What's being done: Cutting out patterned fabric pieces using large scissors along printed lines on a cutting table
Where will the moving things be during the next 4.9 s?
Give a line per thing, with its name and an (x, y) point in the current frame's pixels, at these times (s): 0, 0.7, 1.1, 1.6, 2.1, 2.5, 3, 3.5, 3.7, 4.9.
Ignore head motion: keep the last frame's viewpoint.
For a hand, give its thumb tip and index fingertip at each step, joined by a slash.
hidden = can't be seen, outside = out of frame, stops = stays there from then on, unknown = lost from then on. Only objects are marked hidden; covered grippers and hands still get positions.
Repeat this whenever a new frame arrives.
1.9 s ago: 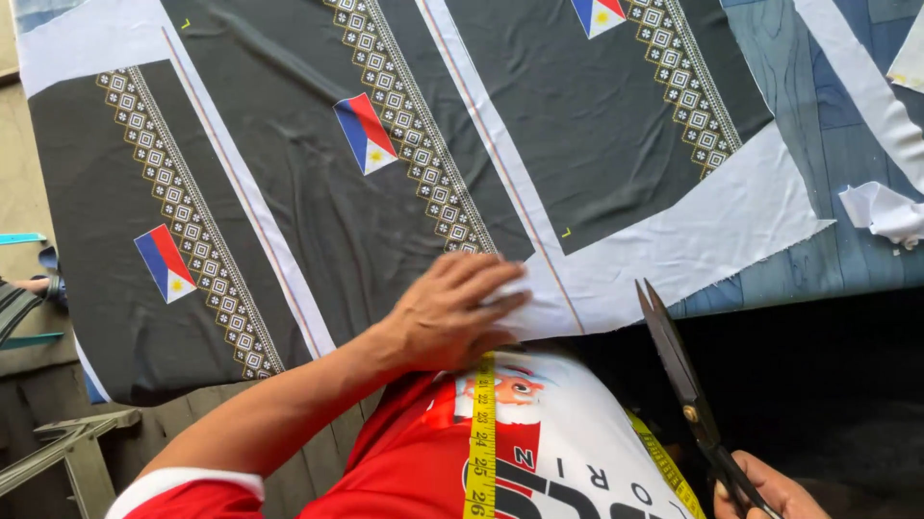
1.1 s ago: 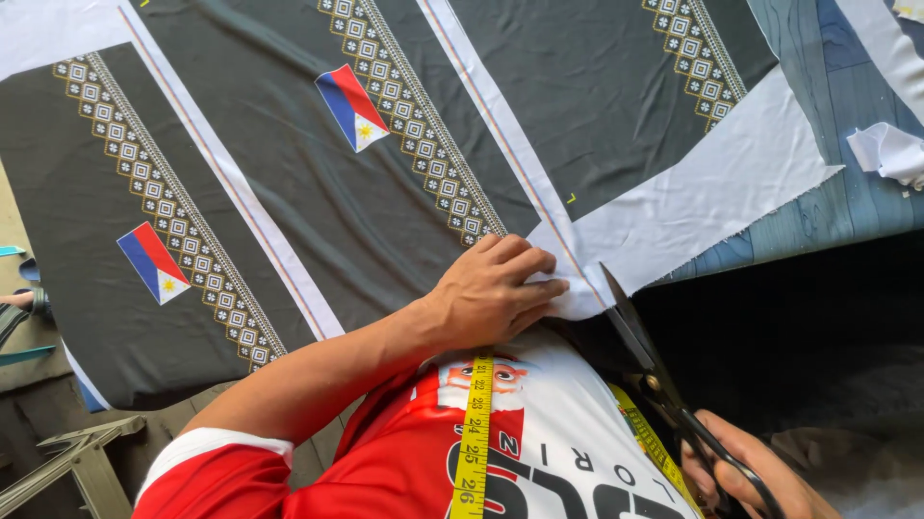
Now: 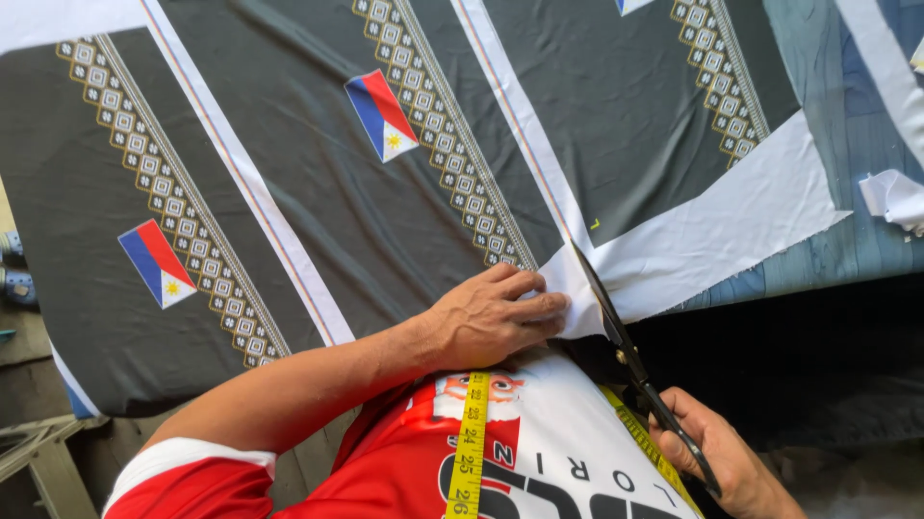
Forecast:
large black tailor's scissors: (625, 356) (617, 341) (611, 339) (608, 333) (601, 319) (600, 309) (587, 285) (581, 275) (583, 277) (557, 225)
left hand: (551, 333)/(559, 323) (529, 321)/(540, 292) (528, 320)/(537, 290) (527, 319)/(535, 291) (524, 317)/(531, 288) (523, 318)/(530, 289) (523, 314)/(529, 285) stops
right hand: (660, 434)/(655, 431) (652, 419)/(648, 417) (638, 418)/(637, 414) (630, 406)/(631, 406) (617, 395)/(622, 395) (615, 387)/(620, 388) (607, 364)/(605, 363) (604, 348)/(599, 355) (600, 352)/(605, 355) (580, 295)/(587, 308)

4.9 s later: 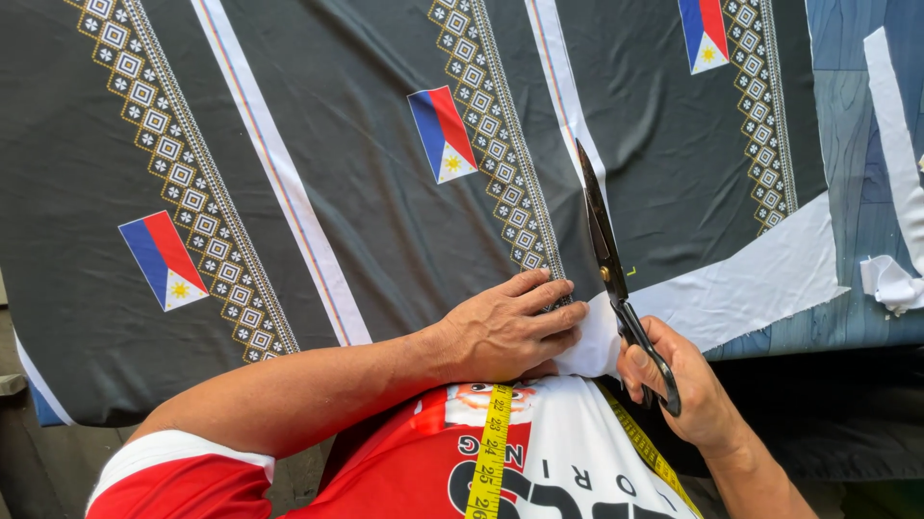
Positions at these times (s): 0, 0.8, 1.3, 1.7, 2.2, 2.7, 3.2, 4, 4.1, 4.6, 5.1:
large black tailor's scissors: (611, 274) (612, 275) (607, 271) (606, 259) (597, 242) (593, 212) (590, 206) (584, 166) (582, 160) (578, 138) (573, 119)
left hand: (563, 355)/(573, 332) (565, 353)/(573, 333) (564, 356)/(571, 332) (564, 352)/(571, 332) (566, 340)/(569, 330) (567, 356)/(572, 328) (571, 352)/(574, 326) (574, 341)/(576, 324) (575, 340)/(576, 323) (576, 338)/(578, 323) (575, 326)/(574, 322)
right hand: (632, 350)/(627, 358) (644, 354)/(622, 358) (635, 349)/(617, 352) (646, 336)/(621, 339) (624, 319)/(613, 325) (629, 285)/(610, 290) (622, 279)/(608, 287) (614, 235)/(603, 250) (612, 228)/(600, 245) (611, 201)/(597, 221) (600, 182)/(590, 206)

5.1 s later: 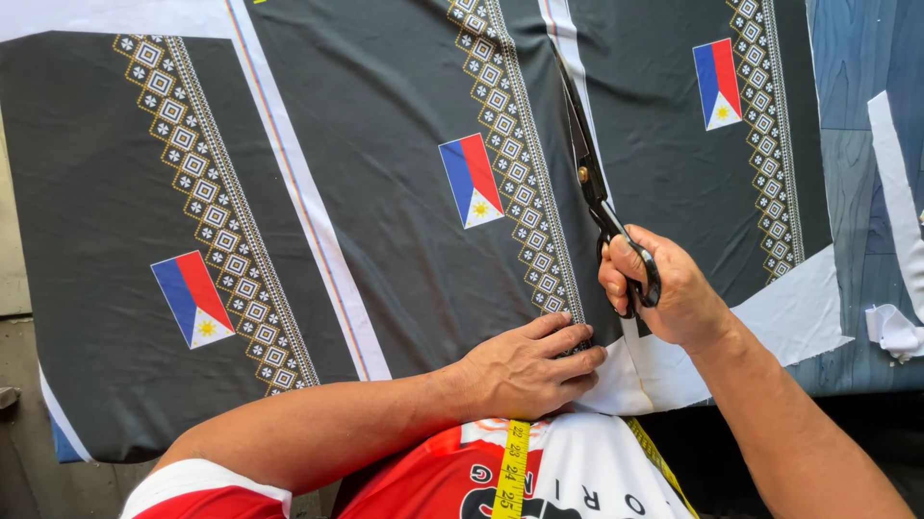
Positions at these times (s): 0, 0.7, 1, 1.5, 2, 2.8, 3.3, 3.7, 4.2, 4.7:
large black tailor's scissors: (589, 176) (589, 153) (583, 149) (581, 128) (578, 120) (577, 111) (574, 108) (568, 89) (563, 58) (559, 34)
right hand: (615, 238)/(604, 260) (615, 215)/(604, 240) (606, 216)/(610, 239) (608, 190)/(602, 217) (610, 184)/(597, 209) (611, 169)/(594, 202) (607, 163)/(595, 194) (601, 140)/(588, 175) (597, 105)/(587, 148) (589, 78)/(583, 126)

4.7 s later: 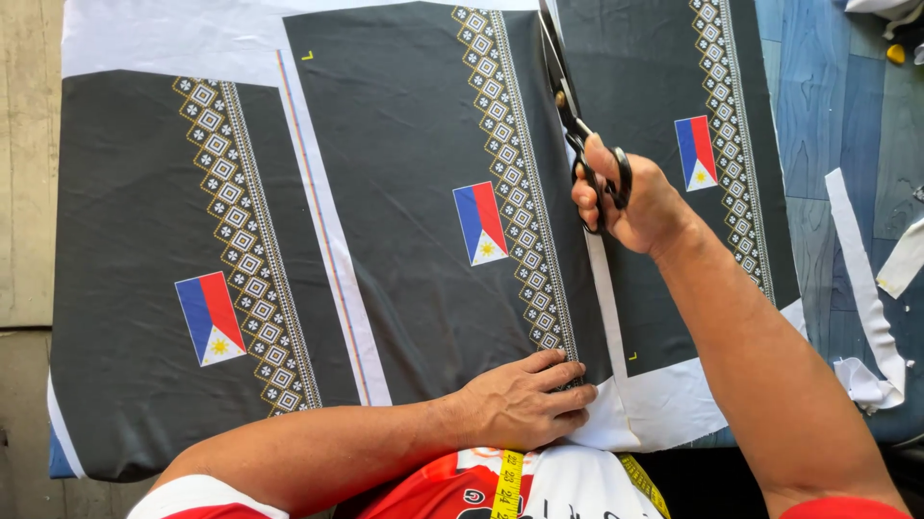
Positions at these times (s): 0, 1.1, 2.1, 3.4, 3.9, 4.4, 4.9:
large black tailor's scissors: (566, 101) (629, 73) (810, 451) (728, 457) outside outside outside
black and white fabric sheet with flag prints: (449, 257) (449, 257) (449, 257) (554, 345) (514, 332) (511, 322) (499, 311)
left hand: (578, 409)/(576, 414) (592, 446)/(594, 426) (665, 137)/(670, 97) (557, 491)/(549, 453) (536, 458)/(529, 448) (526, 467)/(531, 454) (519, 461)/(532, 455)
right hand: (590, 139)/(584, 178) (619, 120)/(635, 153) outside/(781, 513) outside outside outside outside

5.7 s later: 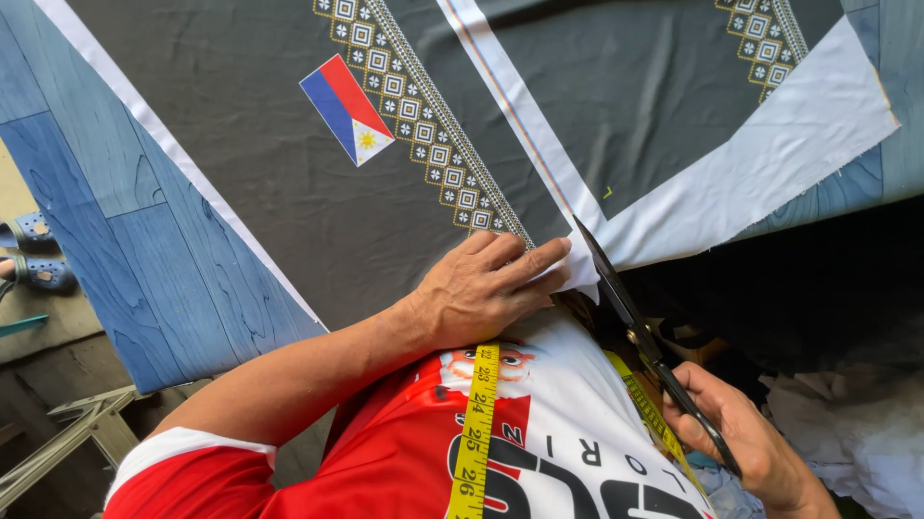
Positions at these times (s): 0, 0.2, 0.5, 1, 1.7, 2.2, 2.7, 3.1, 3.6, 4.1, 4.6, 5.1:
large black tailor's scissors: (640, 337) (638, 334) (638, 330) (638, 331) (620, 311) (606, 283) (604, 279) (589, 253) (569, 230) (552, 213) (548, 180) (538, 177)
left hand: (551, 285)/(562, 275) (553, 289)/(556, 271) (553, 289)/(556, 271) (548, 286)/(552, 275) (541, 286)/(551, 274) (538, 285)/(550, 277) (537, 284)/(549, 275) (534, 284)/(545, 276) stops
right hand: (676, 414)/(666, 410) (674, 418)/(666, 410) (668, 412)/(667, 406) (663, 412)/(673, 413) (644, 391)/(657, 393) (635, 368)/(642, 364) (629, 364)/(642, 364) (615, 338)/(623, 337) (601, 312)/(605, 315) (581, 291)/(588, 301) (581, 260)/(585, 270) (568, 255)/(577, 267)

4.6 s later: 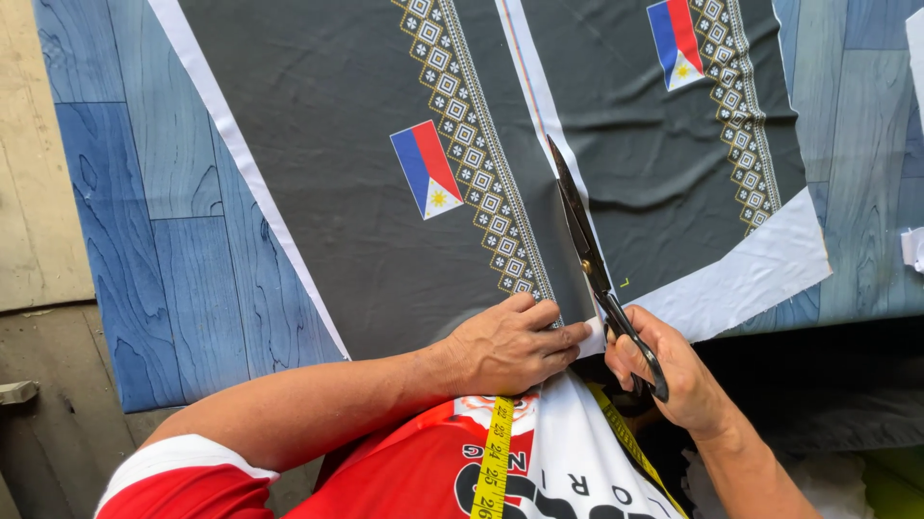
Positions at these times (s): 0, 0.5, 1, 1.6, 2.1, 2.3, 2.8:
large black tailor's scissors: (593, 265) (587, 262) (584, 249) (578, 221) (570, 193) stops
right hand: (620, 341)/(611, 348) (612, 336)/(607, 345) (615, 315)/(607, 329) (611, 284)/(601, 302) (602, 256)/(588, 275) (598, 256)/(587, 276) (588, 258)/(589, 279)

